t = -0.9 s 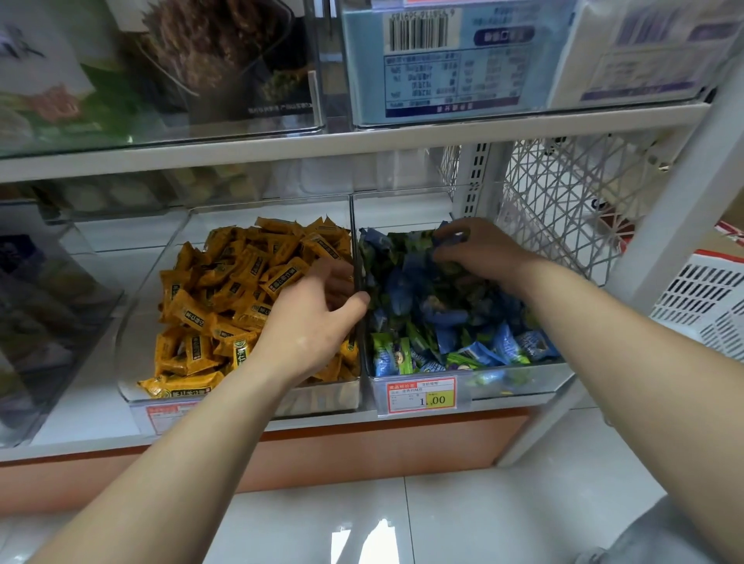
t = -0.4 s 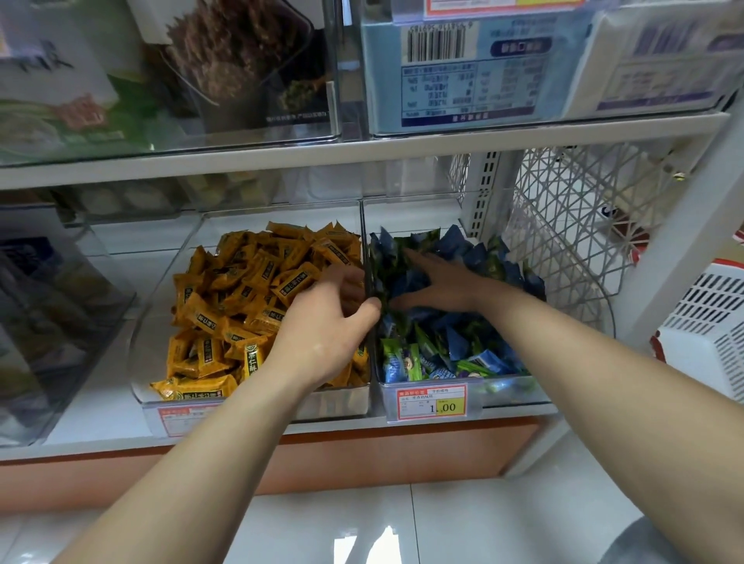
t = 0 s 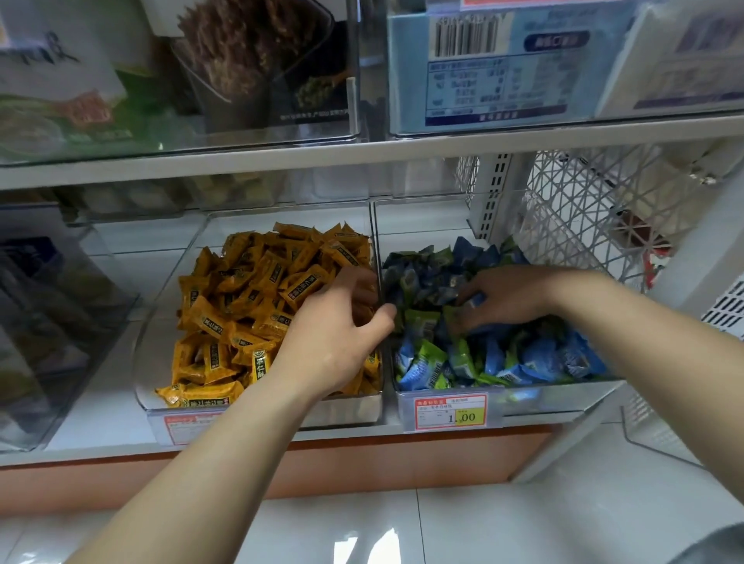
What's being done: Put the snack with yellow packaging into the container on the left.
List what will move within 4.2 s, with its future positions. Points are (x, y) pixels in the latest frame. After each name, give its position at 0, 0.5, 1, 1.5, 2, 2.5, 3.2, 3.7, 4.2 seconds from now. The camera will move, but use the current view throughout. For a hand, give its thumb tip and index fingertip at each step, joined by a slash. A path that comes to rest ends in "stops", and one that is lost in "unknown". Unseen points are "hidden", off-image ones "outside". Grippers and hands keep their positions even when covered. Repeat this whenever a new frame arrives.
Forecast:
pile of blue and green snack packets: (482, 320) (481, 323) (467, 321) (461, 321) (458, 311) (478, 301) stops
left hand: (394, 305)/(379, 282) (393, 306)/(378, 283) (393, 304)/(377, 282) (381, 299)/(380, 280) (321, 315)/(300, 271) (260, 330)/(247, 293) (257, 328)/(243, 284) (283, 307)/(258, 264) (315, 281)/(300, 257)
right hand: (450, 328)/(454, 304) (411, 329)/(418, 320) (428, 298)/(450, 244) (445, 304)/(429, 300) (424, 281)/(421, 274) (288, 304)/(294, 272) (251, 281)/(257, 268) (318, 293)/(327, 237) (335, 314)/(345, 256)

